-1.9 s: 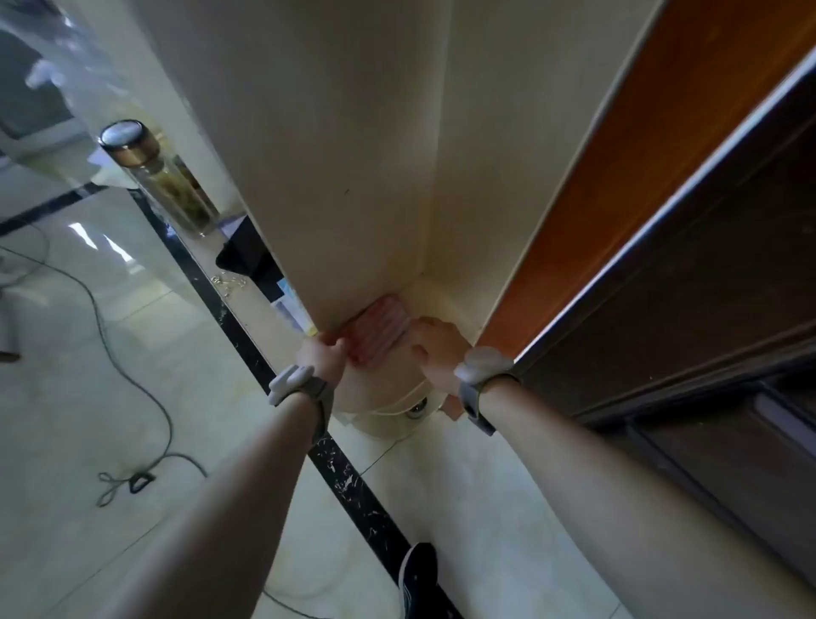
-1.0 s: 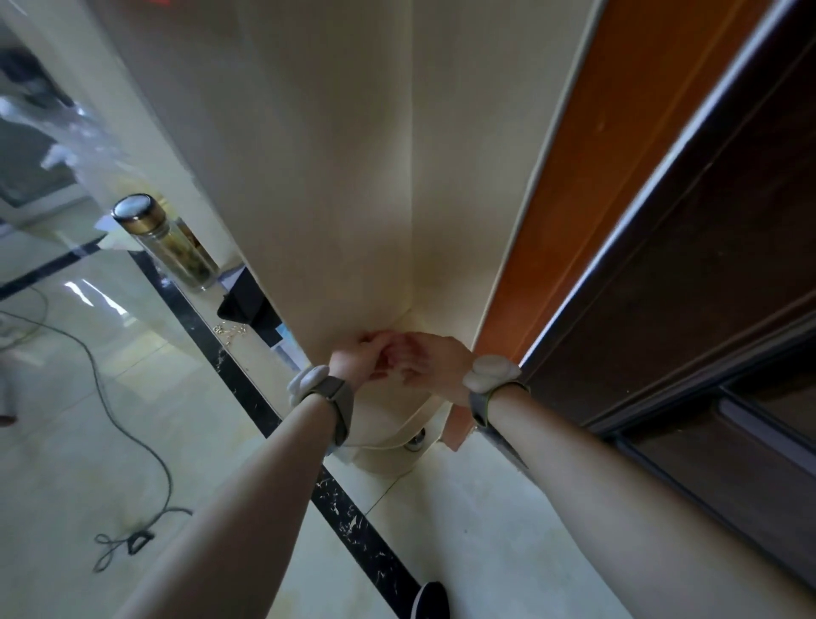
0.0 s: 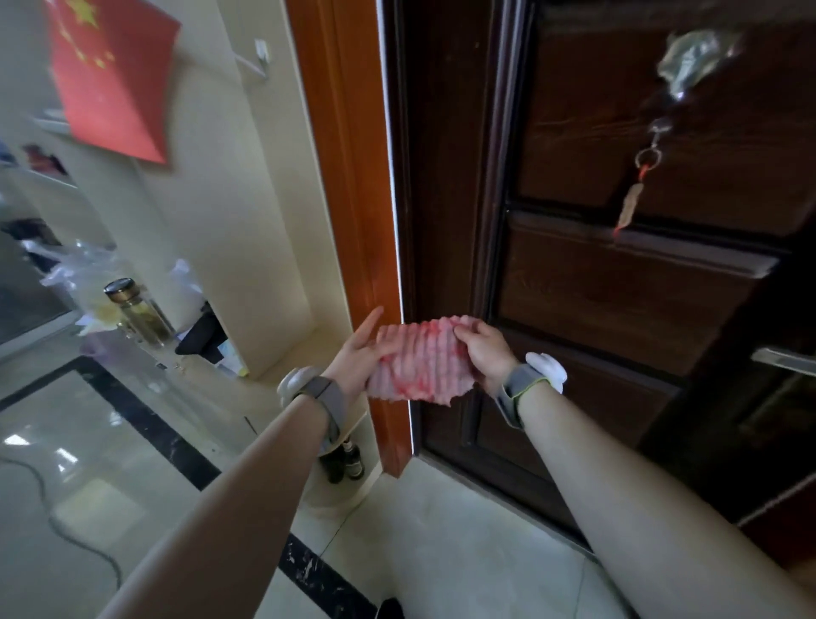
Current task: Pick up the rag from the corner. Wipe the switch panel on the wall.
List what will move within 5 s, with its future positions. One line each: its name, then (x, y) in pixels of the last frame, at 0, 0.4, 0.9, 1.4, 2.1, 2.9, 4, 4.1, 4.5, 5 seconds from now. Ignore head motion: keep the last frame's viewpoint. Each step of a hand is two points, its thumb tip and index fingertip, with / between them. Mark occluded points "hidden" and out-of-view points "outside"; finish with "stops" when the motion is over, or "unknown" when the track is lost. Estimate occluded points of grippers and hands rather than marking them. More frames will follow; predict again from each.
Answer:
pink striped rag: (422, 361) (608, 393) outside outside outside hidden hidden outside hidden outside
left hand: (410, 341)/(387, 309) (581, 407)/(579, 343) outside outside outside outside unknown
right hand: (450, 330)/(445, 326) (652, 341)/(646, 327) outside outside unknown

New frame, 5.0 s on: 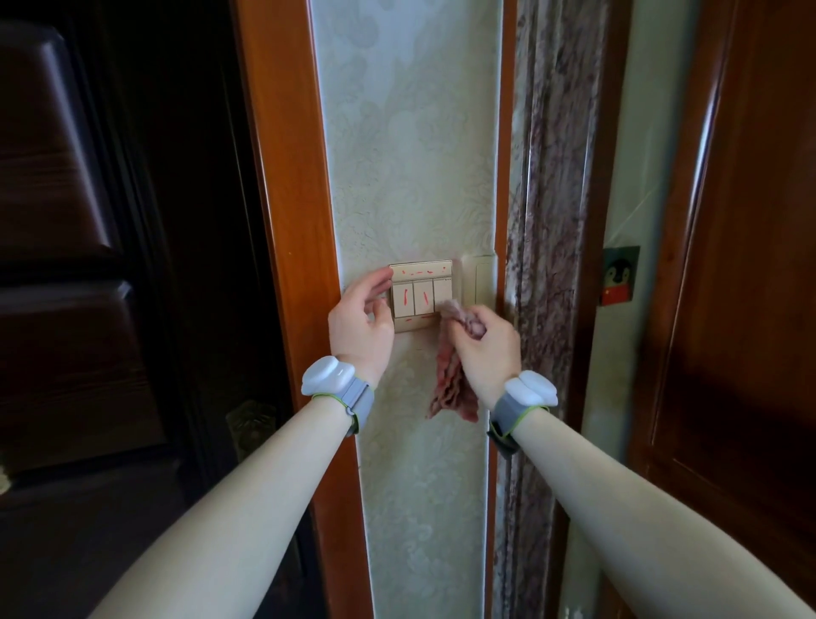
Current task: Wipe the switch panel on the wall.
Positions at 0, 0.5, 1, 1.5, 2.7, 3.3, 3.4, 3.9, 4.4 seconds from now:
pink striped rag: (451, 362) (442, 329) (457, 363) (443, 319) (439, 322) (438, 372) (437, 353) (429, 329) (438, 377)
right hand: (449, 314)/(465, 338) (444, 286)/(459, 306) (456, 320)/(472, 339) (446, 273)/(451, 285) (434, 270)/(442, 287) (423, 319)/(430, 327) (434, 299)/(450, 321) (430, 282)/(440, 300) (427, 323)/(428, 324)

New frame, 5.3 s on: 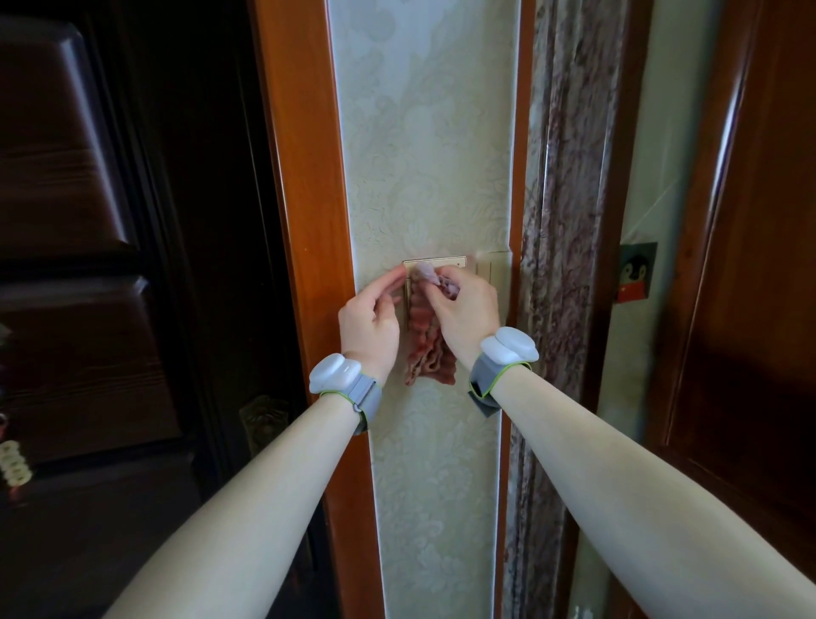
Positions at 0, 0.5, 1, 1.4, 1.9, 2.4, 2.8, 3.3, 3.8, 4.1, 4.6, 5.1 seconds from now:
pink striped rag: (427, 327) (433, 353) (423, 325) (440, 379) (448, 372) (428, 375) (424, 370) (456, 365) (431, 379) (432, 369) (469, 364) (421, 374)
right hand: (427, 279)/(426, 288) (425, 295)/(430, 308) (420, 274)/(419, 281) (430, 331)/(427, 325) (456, 328)/(450, 317) (414, 329)/(431, 327) (418, 316)/(433, 325) (454, 309)/(466, 319) (419, 326)/(436, 331) (423, 313)/(436, 324) (475, 308)/(484, 317) (413, 317)/(428, 326)

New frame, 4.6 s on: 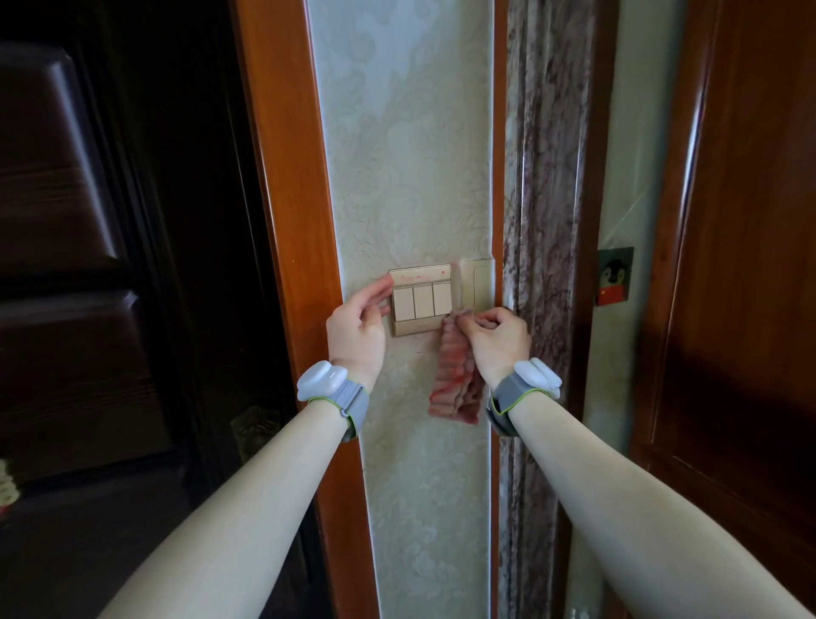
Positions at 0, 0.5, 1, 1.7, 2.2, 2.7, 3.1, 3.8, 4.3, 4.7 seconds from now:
pink striped rag: (456, 369) (409, 380) (439, 370) (466, 381) (448, 371) (442, 337) (462, 293) (403, 283) (461, 285) (406, 279)
left hand: (368, 306)/(388, 279) (369, 303)/(387, 279) (369, 302)/(387, 280) (380, 312)/(394, 294) (432, 374)/(434, 362) (424, 340)/(427, 333) (380, 305)/(392, 287) (381, 319)/(386, 283) (379, 321)/(389, 287) (378, 317)/(390, 291)
right hand: (461, 314)/(470, 322) (400, 324)/(415, 333) (431, 314)/(443, 321) (464, 327)/(476, 340) (448, 318)/(457, 323) (449, 319)/(447, 318) (463, 263)/(465, 268) (414, 312)/(404, 298) (461, 283)/(453, 274) (404, 287)/(393, 271)

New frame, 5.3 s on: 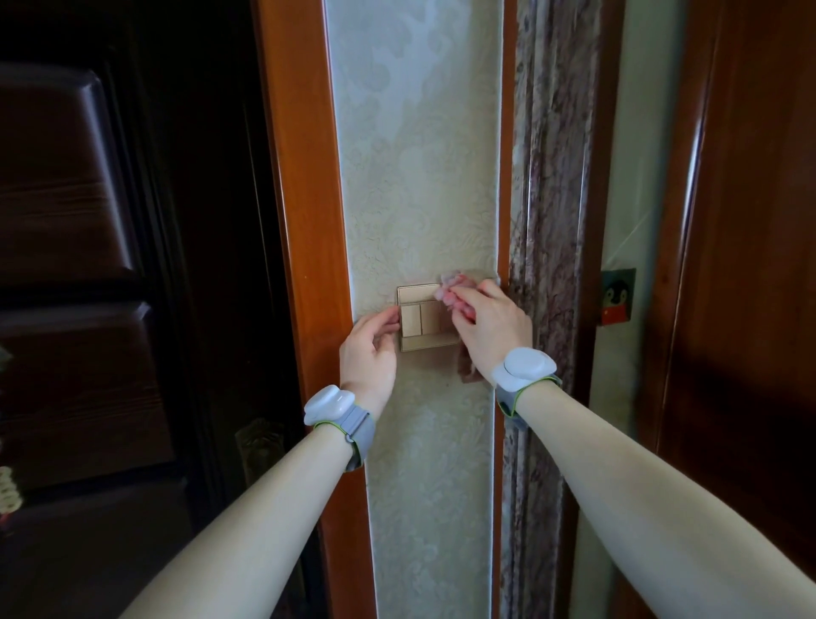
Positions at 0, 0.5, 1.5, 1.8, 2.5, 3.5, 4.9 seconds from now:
pink striped rag: (458, 301) (417, 294) (472, 353) (467, 355) (462, 355) (485, 362) (465, 320)
left hand: (379, 339)/(395, 307) (375, 339)/(393, 309) (423, 352)/(430, 348) (468, 379)/(451, 353) (437, 352)/(446, 357) (416, 332)/(415, 341) (471, 383)/(472, 315)
right hand: (456, 305)/(448, 295) (412, 312)/(405, 298) (476, 327)/(475, 327) (471, 324)/(464, 322) (498, 334)/(495, 298) (535, 288)/(525, 276) (455, 326)/(449, 347)

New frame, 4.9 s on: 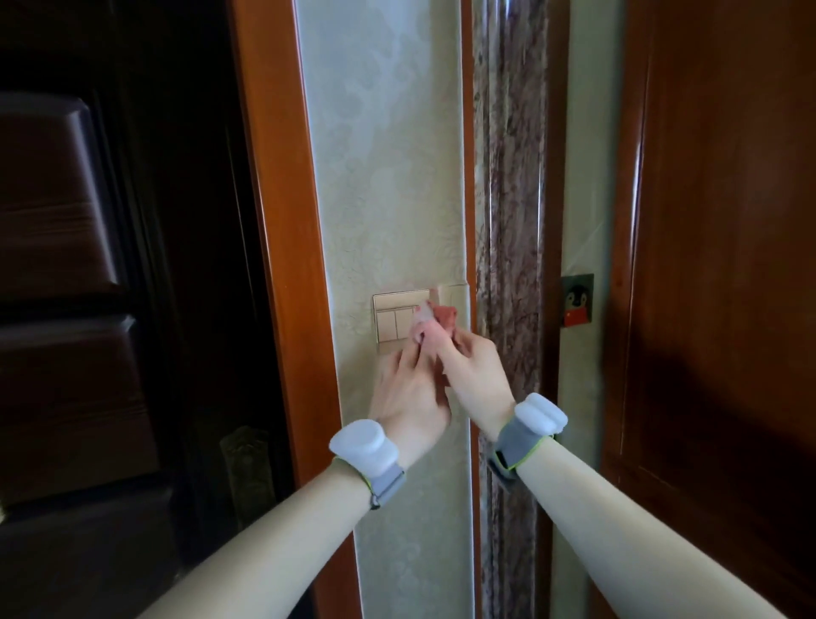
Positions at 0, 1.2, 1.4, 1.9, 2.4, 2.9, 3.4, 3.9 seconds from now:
pink striped rag: (433, 323) (387, 331) (415, 345) (389, 318) (441, 312) (398, 363) (411, 359) (383, 500)
left hand: (440, 381)/(440, 319) (360, 356)/(370, 319) (359, 363)/(364, 327) (348, 323)/(366, 316) (348, 320)/(366, 314) (349, 322)/(369, 320) (371, 363)/(373, 348) (366, 517)/(351, 487)
right hand: (423, 328)/(419, 348) (390, 346)/(380, 316) (427, 367)/(411, 336) (400, 335)/(386, 304) (440, 314)/(450, 311) (425, 378)/(397, 355) (425, 368)/(416, 354) (414, 468)/(420, 443)

